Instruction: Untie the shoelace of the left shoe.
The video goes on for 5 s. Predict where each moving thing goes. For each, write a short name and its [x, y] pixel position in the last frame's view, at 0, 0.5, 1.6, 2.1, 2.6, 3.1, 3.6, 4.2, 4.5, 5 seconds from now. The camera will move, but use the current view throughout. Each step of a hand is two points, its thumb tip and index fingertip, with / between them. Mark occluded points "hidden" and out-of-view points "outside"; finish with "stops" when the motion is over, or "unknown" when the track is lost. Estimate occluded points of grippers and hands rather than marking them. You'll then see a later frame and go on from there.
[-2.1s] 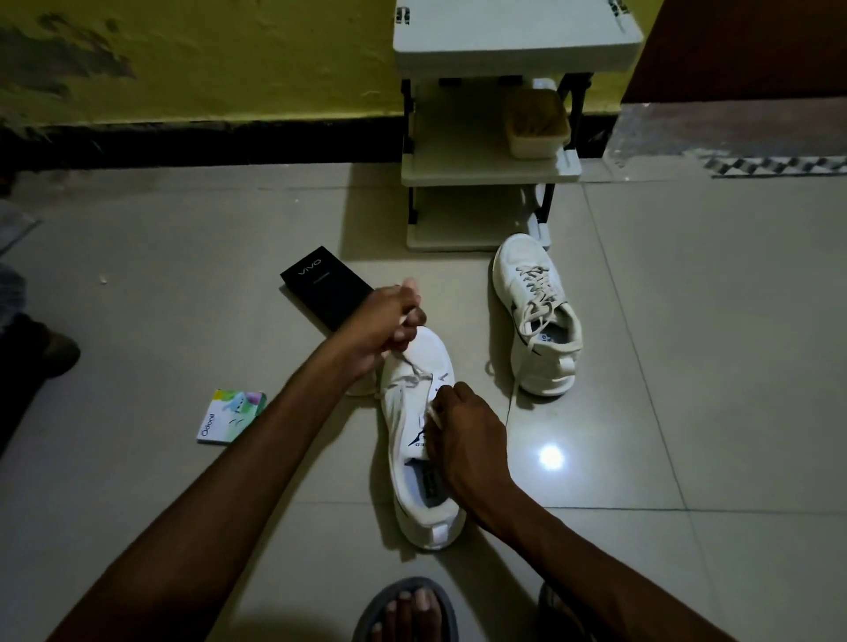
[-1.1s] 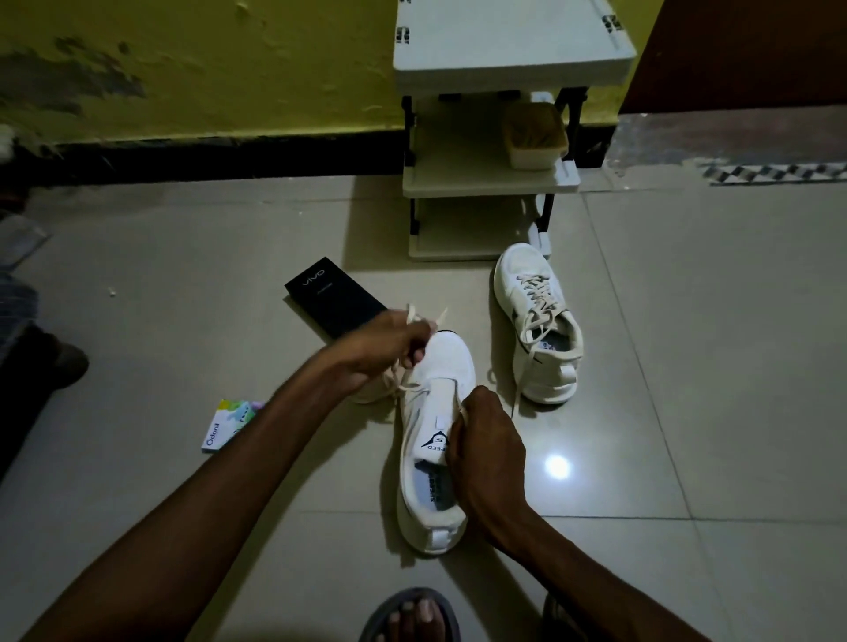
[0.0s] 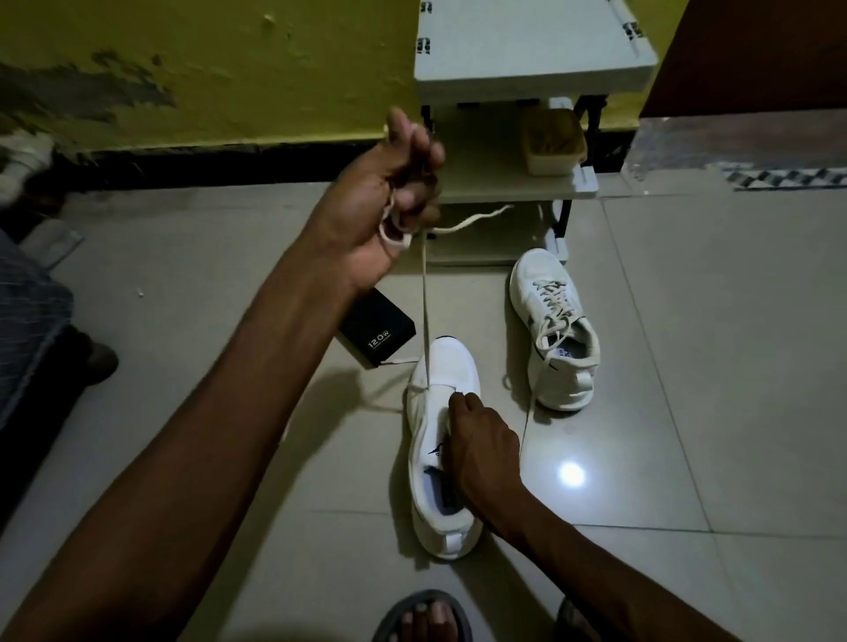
white shoelace: [421, 252] [433, 370] [435, 362] [435, 387] [417, 387] [417, 379] [437, 363] [434, 354] [440, 354] [422, 356]
left hand: [417, 127]/[435, 148] [445, 372]/[420, 389] [448, 355]/[431, 359] [435, 373]/[426, 366] [481, 364]/[445, 378] [447, 361]/[415, 357] [443, 371]/[427, 365] [456, 364]/[430, 376] [463, 354]/[456, 368] [444, 356]/[429, 372]
right hand: [434, 451]/[453, 410] [434, 441]/[453, 403] [439, 441]/[458, 405] [440, 435]/[459, 402] [437, 442]/[459, 406] [438, 444]/[460, 403] [438, 437]/[459, 402] [439, 442]/[456, 407] [436, 439]/[459, 399] [431, 442]/[456, 399]

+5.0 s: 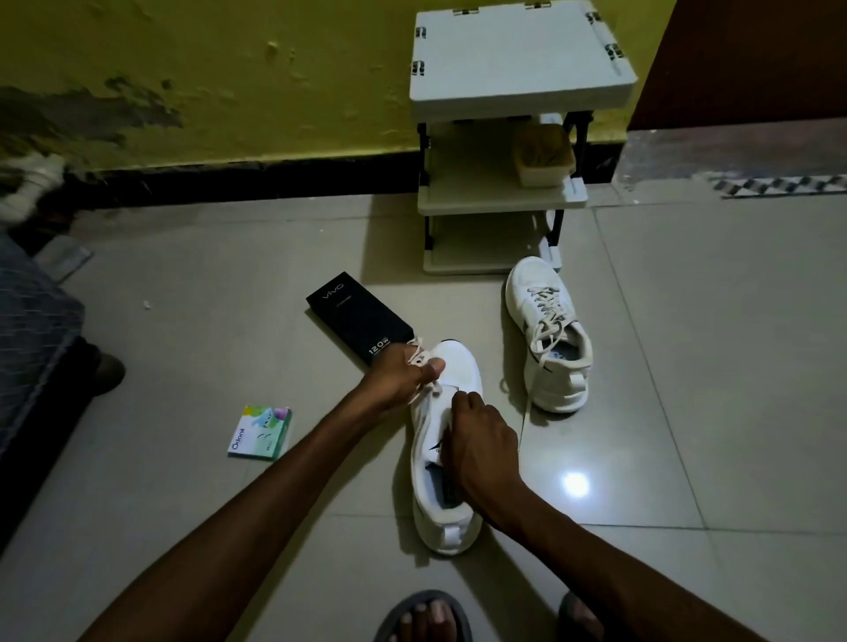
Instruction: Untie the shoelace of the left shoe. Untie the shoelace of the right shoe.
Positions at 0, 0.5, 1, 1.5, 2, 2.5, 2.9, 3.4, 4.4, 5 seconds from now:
white sneaker: [439, 447] [444, 444] [441, 443] [550, 354] stops
white shoelace: [421, 360] [411, 348] [420, 354] [462, 327] [544, 309] [746, 343] [751, 373] [735, 366] [703, 380] [716, 379]
left hand: [442, 361]/[428, 376] [429, 346]/[425, 359] [435, 348]/[433, 366] [465, 302]/[471, 307] [537, 291]/[542, 306] [698, 313]/[684, 330] [688, 361]/[696, 359] [666, 334]/[680, 335] [641, 336]/[662, 335] [644, 336]/[664, 336]
right hand: [431, 444]/[454, 402] [436, 391]/[439, 383] [440, 391]/[452, 393] [443, 362]/[449, 325] [557, 315]/[549, 300] [761, 361]/[753, 349] [765, 393]/[780, 366] [730, 376]/[743, 341] [699, 381]/[703, 367] [744, 393]/[729, 393]

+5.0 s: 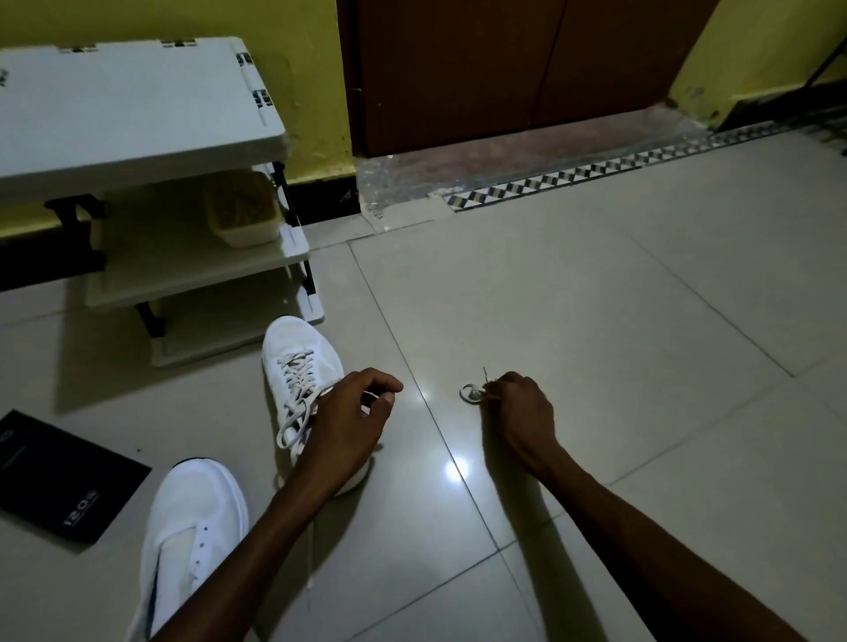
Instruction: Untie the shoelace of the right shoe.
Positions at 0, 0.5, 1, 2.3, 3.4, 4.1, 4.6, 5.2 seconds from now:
white sneaker: [189, 545] [189, 545] outside [169, 442] stops
white sneaker: [304, 394] [304, 394] [306, 401] [302, 410] [306, 471] [293, 502] [284, 493] [290, 485]
white shoelace: [475, 393] [521, 396] stops
white shoelace: [296, 393] [296, 393] [296, 393] [294, 401] [299, 443] [294, 439] [304, 445] [293, 445]
left hand: [387, 391]/[402, 387] [329, 413]/[335, 391] [226, 616]/[183, 559] [279, 431]/[271, 404] [305, 453]/[307, 470] [299, 456]/[300, 397] [187, 436]/[160, 391] [284, 484]/[255, 437]
right hand: [499, 398]/[490, 400] [432, 393]/[436, 372] [271, 517]/[267, 476] [312, 413]/[322, 390] [333, 486]/[355, 465] [289, 448]/[301, 462] [371, 416]/[398, 384] [319, 472]/[323, 424]

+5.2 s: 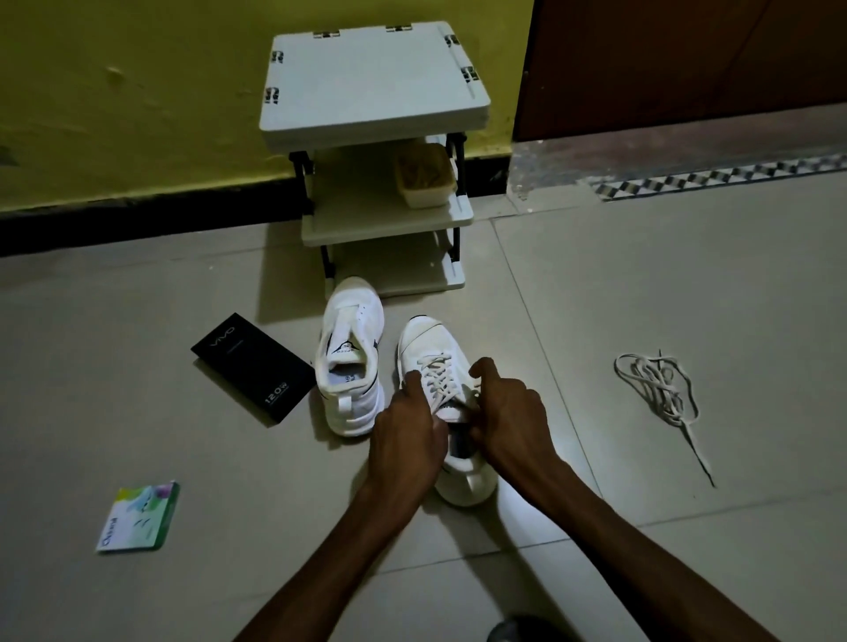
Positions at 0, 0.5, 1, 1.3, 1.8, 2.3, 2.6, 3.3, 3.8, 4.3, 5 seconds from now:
white sneaker: [447, 408] [453, 408] [444, 405] [443, 404] [466, 421] [464, 427] [453, 427] stops
white shoelace: [442, 381] [449, 384] [443, 373] [442, 374] [459, 387] [456, 388] [446, 385] [446, 393] [455, 400] [448, 393] [470, 390]
left hand: [437, 408]/[418, 365] [436, 408]/[421, 398] [436, 405]/[430, 388] [437, 403]/[427, 384] [431, 408]/[421, 377] [452, 421]/[432, 392] [441, 428]/[433, 401] [444, 428]/[434, 405] [452, 427]/[431, 403] [443, 425]/[434, 403] [433, 427]/[427, 392]
right hand: [466, 406]/[475, 367] [474, 413]/[478, 389] [454, 423]/[458, 407] [448, 429]/[448, 411] [475, 330]/[489, 374] [453, 414]/[472, 408] [457, 434]/[466, 416] [454, 440]/[468, 432] [468, 414]/[467, 401] [464, 458]/[469, 452] [519, 326]/[516, 325]

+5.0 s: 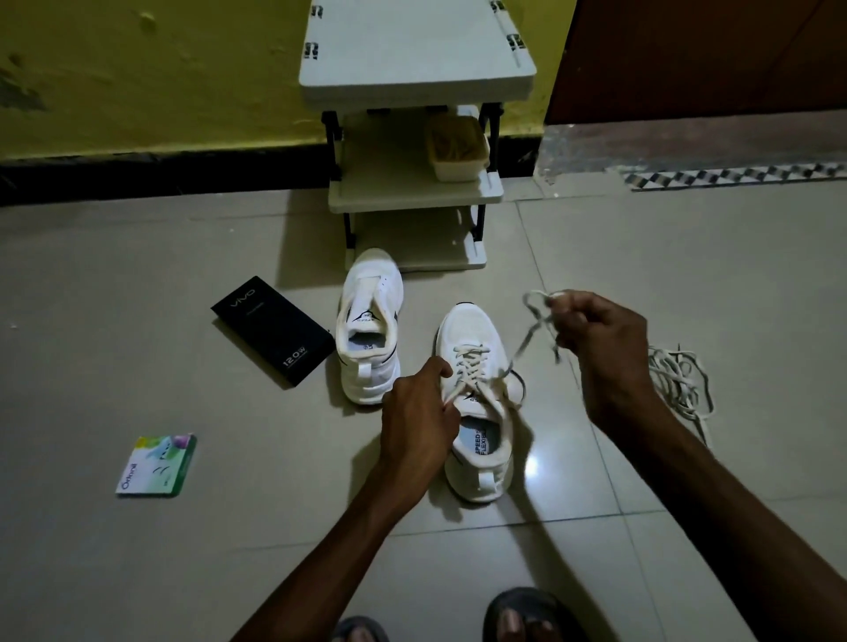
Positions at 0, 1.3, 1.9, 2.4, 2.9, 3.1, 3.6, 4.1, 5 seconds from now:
white sneaker: [474, 402] [473, 402] [453, 409] [454, 410] [455, 395] [456, 396] [467, 410] stops
white shoelace: [496, 363] [496, 371] [481, 378] [482, 342] [476, 348] [469, 365] [469, 365] [462, 371] [453, 364]
left hand: [452, 399]/[448, 364] [504, 359]/[478, 399] [487, 366]/[473, 397] [463, 270]/[474, 307] [447, 268]/[467, 305] [451, 345]/[418, 305] [444, 391]/[408, 329] [451, 397]/[430, 349] [453, 389]/[428, 340]
right hand: [549, 303]/[548, 301] [495, 401]/[510, 400] [474, 412]/[489, 415] [498, 410]/[508, 413] [504, 412]/[516, 415] [495, 406]/[514, 413] [478, 400]/[496, 368] [466, 415]/[462, 395] [470, 415]/[479, 405]

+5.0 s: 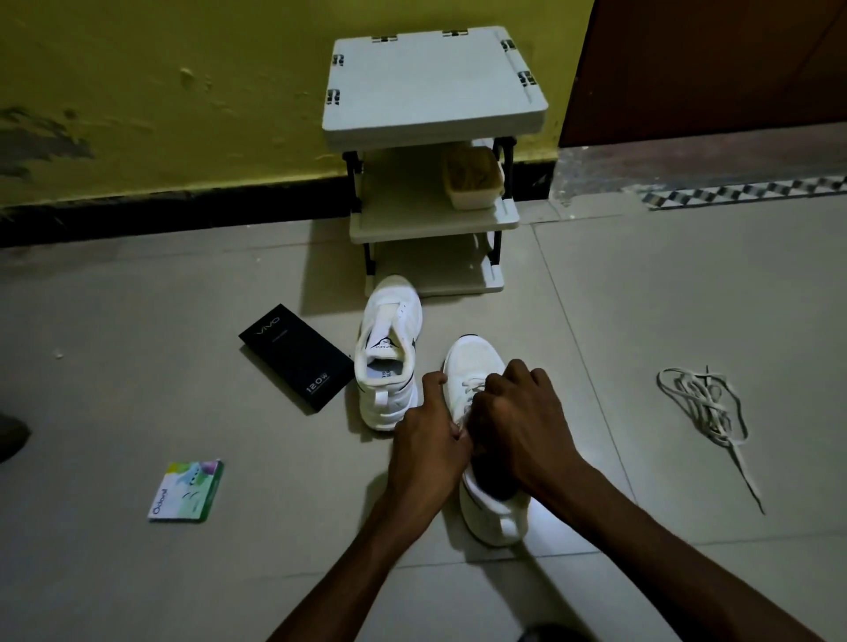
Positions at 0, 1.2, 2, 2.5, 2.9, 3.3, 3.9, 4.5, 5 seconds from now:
white shoelace: [472, 393] [479, 391] [490, 400] [491, 409] [491, 414] [470, 400] [479, 409] [475, 400] [481, 404]
left hand: [473, 417]/[447, 368] [481, 420]/[453, 374] [496, 423]/[496, 420] [486, 377]/[475, 415] [495, 415]/[475, 421] [430, 335]/[437, 343] [488, 372]/[484, 385] [440, 390]/[447, 391] [440, 415]/[446, 420]
right hand: [491, 443]/[499, 432] [495, 421]/[499, 414] [504, 441]/[524, 450] [499, 432]/[515, 440] [494, 432]/[513, 444] [500, 439]/[514, 449] [492, 439]/[510, 444] [489, 432]/[508, 441] [496, 423]/[505, 440]

